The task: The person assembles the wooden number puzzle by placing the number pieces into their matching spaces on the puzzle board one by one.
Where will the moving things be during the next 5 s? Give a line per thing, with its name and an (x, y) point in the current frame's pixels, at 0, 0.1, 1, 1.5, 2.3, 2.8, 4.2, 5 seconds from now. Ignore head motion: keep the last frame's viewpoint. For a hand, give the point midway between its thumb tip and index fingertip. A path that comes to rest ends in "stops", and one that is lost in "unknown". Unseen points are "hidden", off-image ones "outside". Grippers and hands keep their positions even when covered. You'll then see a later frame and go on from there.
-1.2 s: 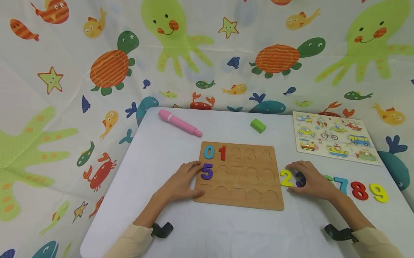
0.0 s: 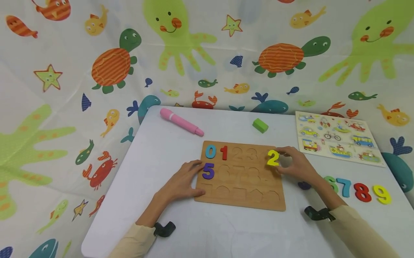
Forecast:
yellow number 2 piece: (273, 158) (265, 155) (238, 153) stops
purple number 3 piece: (304, 185) (304, 185) (304, 185) (304, 185) (304, 185) (305, 180) (294, 167) (255, 154)
right hand: (272, 160) (264, 157) (236, 154) (235, 155) (256, 155) (301, 178) (293, 169) (254, 155)

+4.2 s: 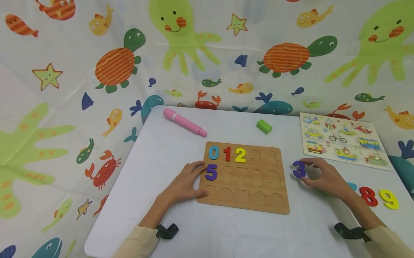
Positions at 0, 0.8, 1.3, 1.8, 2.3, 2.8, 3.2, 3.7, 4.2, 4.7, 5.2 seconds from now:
purple number 3 piece: (299, 169) (259, 156) stops
green number 4 piece: (322, 186) (322, 186) (322, 186) (322, 186) (322, 186) (322, 185) (318, 180) (291, 160) (273, 157) stops
right hand: (297, 171) (258, 157) (255, 158) (254, 158) (306, 172) (322, 187) (319, 182) (292, 161) (274, 158) stops

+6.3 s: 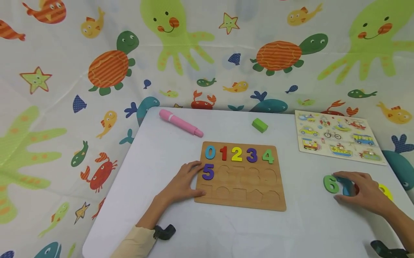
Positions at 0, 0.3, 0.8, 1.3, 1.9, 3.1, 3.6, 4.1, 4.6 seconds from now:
green number 6 piece: (331, 184) (331, 184) (318, 173) (264, 162) (224, 172) stops
right hand: (331, 186) (330, 186) (316, 174) (262, 164) (223, 174) (220, 176) (220, 175) (239, 173) (334, 176)

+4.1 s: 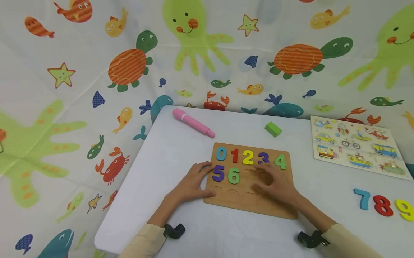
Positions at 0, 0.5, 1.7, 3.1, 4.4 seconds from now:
blue number 7 piece: (364, 199) (364, 199) (355, 188) (263, 174) (250, 177)
right hand: (250, 176) (351, 186) (353, 191) (260, 177) (247, 179)

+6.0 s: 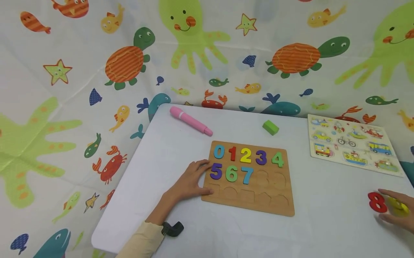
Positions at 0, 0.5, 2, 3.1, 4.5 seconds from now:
red number 8 piece: (378, 202) hidden (291, 172) (262, 178) (262, 178)

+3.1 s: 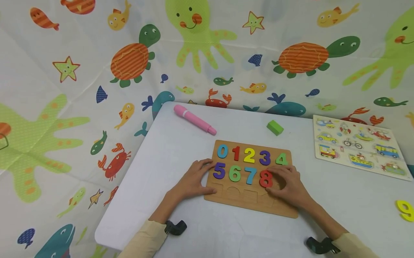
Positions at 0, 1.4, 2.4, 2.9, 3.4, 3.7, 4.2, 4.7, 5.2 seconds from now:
yellow number 9 piece: (406, 211) (406, 211) hidden hidden (399, 205) (375, 189) (315, 175) (289, 177) (283, 179)

